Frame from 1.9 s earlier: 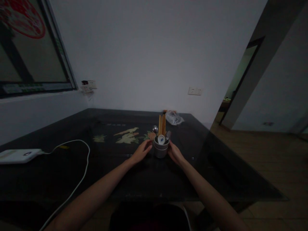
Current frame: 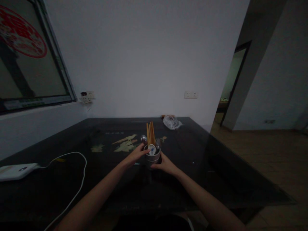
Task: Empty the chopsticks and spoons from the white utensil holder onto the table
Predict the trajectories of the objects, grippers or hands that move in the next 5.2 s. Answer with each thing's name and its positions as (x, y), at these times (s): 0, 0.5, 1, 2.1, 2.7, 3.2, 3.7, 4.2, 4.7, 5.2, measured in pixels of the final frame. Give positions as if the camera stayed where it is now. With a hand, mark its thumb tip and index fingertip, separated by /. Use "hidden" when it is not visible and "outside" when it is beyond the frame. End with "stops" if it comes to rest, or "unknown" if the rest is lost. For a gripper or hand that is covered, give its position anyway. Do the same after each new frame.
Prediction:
bunch of chopsticks with white spoon and metal spoon: (150, 144) (149, 144) (149, 145) (144, 144) (121, 133) (108, 141) (113, 147) (117, 149) stops
left hand: (151, 149)/(152, 144) (152, 146)/(151, 143) (152, 148)/(152, 143) (146, 142)/(146, 142) (119, 128)/(124, 131) (111, 135)/(113, 138) (115, 144)/(115, 146) (119, 148)/(118, 149) (118, 148)/(118, 149) (118, 149)/(117, 146)

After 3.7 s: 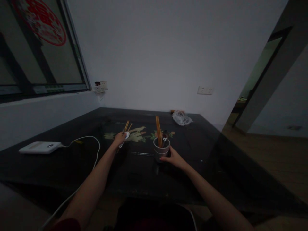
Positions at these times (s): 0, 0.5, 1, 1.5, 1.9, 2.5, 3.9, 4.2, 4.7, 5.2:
bunch of chopsticks with white spoon and metal spoon: (124, 136) (127, 138) (127, 139) (127, 140) (126, 141) stops
bunch of chopsticks with metal spoons: (160, 135) (160, 135) (160, 135) (160, 135) (160, 135) (160, 135) (164, 134) (164, 134) (154, 122) (123, 122)
left hand: (126, 134)/(126, 136) (129, 137)/(129, 138) (129, 138)/(128, 138) (128, 138)/(127, 135) (128, 137)/(126, 134) (125, 128)/(125, 127) (167, 145)/(167, 144) (166, 140)/(167, 143) (159, 122)/(161, 127) (126, 123)/(126, 125)

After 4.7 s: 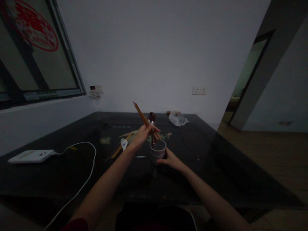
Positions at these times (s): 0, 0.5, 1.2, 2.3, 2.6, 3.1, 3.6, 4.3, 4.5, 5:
white utensil holder cup: (158, 153) (158, 152) (158, 152) (157, 152) (157, 152) (157, 152) (158, 152) (158, 152) (158, 151) (127, 123)
bunch of chopsticks with metal spoons: (148, 124) (118, 125) (122, 135) (120, 137) (118, 137) (115, 141) (114, 144) stops
left hand: (153, 124)/(156, 129) (122, 126)/(122, 129) (124, 136)/(124, 136) (124, 137)/(122, 138) (122, 138)/(121, 138) (117, 139)/(116, 138) (117, 137)/(117, 136) (153, 163)/(157, 147) (159, 163)/(157, 144) (132, 129)/(126, 121)

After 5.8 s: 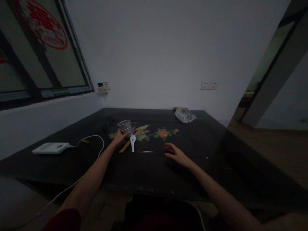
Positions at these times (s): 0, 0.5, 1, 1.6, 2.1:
left hand: (129, 132)/(124, 128) (134, 133)/(129, 130) (127, 132)/(120, 128) (126, 130)/(115, 123) (161, 139)/(161, 145)

